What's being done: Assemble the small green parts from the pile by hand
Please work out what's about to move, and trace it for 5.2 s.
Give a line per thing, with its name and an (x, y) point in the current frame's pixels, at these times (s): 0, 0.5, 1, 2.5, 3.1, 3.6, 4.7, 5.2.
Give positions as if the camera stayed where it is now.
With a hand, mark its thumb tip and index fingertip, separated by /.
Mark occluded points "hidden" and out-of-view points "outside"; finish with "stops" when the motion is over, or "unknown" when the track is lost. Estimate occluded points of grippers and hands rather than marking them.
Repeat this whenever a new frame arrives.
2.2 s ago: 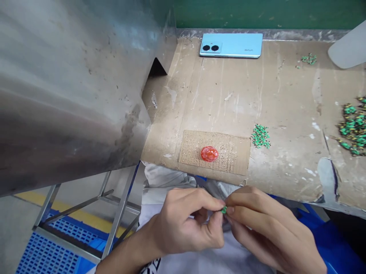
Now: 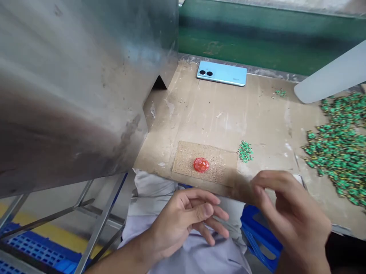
small green pin: hidden hidden (217, 201) (202, 165) (203, 163) (206, 165) (224, 177) (224, 181)
left hand: (216, 207)/(219, 206) (223, 206)/(229, 209) (217, 208)/(221, 202) (187, 191)/(194, 172) stops
right hand: (251, 187)/(249, 188) (220, 209)/(212, 204) (224, 204)/(218, 203) (204, 166)/(204, 170) (205, 163)/(206, 169) (210, 168)/(207, 170) (227, 179)/(223, 181) (228, 182)/(224, 185)

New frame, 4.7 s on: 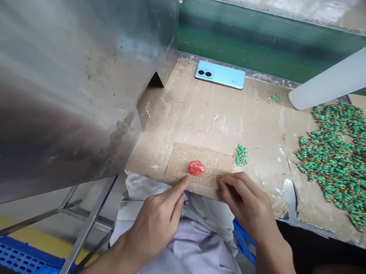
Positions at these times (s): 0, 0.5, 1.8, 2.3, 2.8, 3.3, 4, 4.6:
small green pin: (220, 181) (220, 185) (229, 203) (215, 209) (203, 214) (203, 217) (203, 220) (205, 221)
green and gold bead body: hidden hidden (192, 208) (197, 211) (200, 214) (202, 218) stops
left hand: (180, 197)/(190, 178) (180, 197)/(190, 178) (204, 216)/(202, 198) (202, 212)/(203, 202) (207, 218)/(206, 212) (208, 217)/(208, 220) (204, 218)/(203, 223) (208, 226)/(204, 215)
right hand: (224, 183)/(219, 185) (224, 187)/(220, 189) (228, 207)/(230, 211) (218, 211)/(216, 219) (205, 213)/(205, 222) (205, 216)/(206, 227) (202, 223)/(203, 230) (206, 224)/(206, 230)

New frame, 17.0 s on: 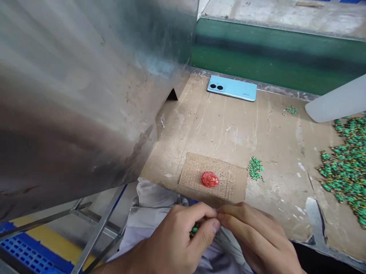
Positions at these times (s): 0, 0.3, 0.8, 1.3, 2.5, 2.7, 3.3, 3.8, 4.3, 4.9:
small green pin: (232, 200) (227, 193) (220, 182) (213, 181) (217, 182) (218, 185) (228, 184) (249, 187) (239, 199) (223, 216)
green and gold bead body: hidden hidden hidden hidden hidden hidden (194, 202) (196, 202) (209, 212) (216, 222)
handful of green and gold beads: (194, 230) (191, 227) (184, 218) (179, 210) (180, 210) (180, 209) (183, 205) (185, 201) (192, 204) (192, 212)
left hand: (217, 222)/(223, 236) (215, 219)/(218, 236) (196, 200)/(206, 204) (196, 201)/(203, 189) (196, 200)/(201, 189) (195, 201)/(201, 190) (202, 203)/(205, 204) (201, 203)/(202, 198) (214, 209)/(213, 212) (222, 226)/(218, 215)
right hand: (233, 229)/(213, 219) (224, 227)/(220, 230) (225, 187)/(221, 188) (217, 184)/(216, 187) (221, 186)/(220, 189) (221, 187)/(220, 189) (233, 182)/(231, 196) (251, 192)/(250, 193) (244, 204)/(243, 207) (225, 220)/(226, 228)

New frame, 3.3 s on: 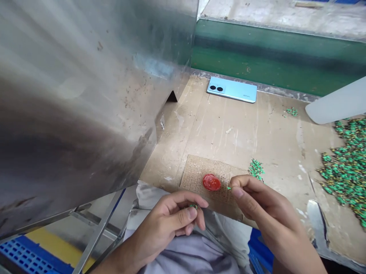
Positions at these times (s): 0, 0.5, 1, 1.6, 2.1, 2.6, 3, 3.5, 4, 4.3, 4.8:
small green pin: (229, 188) (250, 190) (240, 202) (225, 221) (233, 220) (241, 220) (236, 200) (235, 203) (236, 202) (245, 216) (225, 241)
green and gold bead body: (194, 206) (196, 207) (209, 217) (217, 228) (218, 230) (216, 229) (209, 215) (210, 218) (210, 217) (218, 228) (222, 238)
handful of green and gold beads: (183, 209) (186, 205) (192, 209) (193, 217) (194, 220) (192, 219) (193, 216) (196, 218) (196, 217) (194, 220) (195, 227)
left hand: (202, 208)/(206, 208) (202, 208)/(203, 203) (215, 214)/(213, 217) (223, 231)/(219, 220) (228, 242)/(223, 231) (224, 229)/(215, 224) (212, 219)/(217, 206) (213, 222)/(216, 198) (213, 222)/(215, 198) (220, 229)/(219, 223) (232, 248)/(224, 239)
right hand: (234, 186)/(232, 200) (252, 195)/(251, 197) (245, 208)/(244, 211) (226, 225)/(228, 233) (221, 228)/(222, 238) (242, 219)/(244, 228) (242, 207)/(240, 209) (239, 208)/(235, 210) (241, 206)/(237, 208) (247, 222)/(246, 225) (226, 236)/(226, 244)

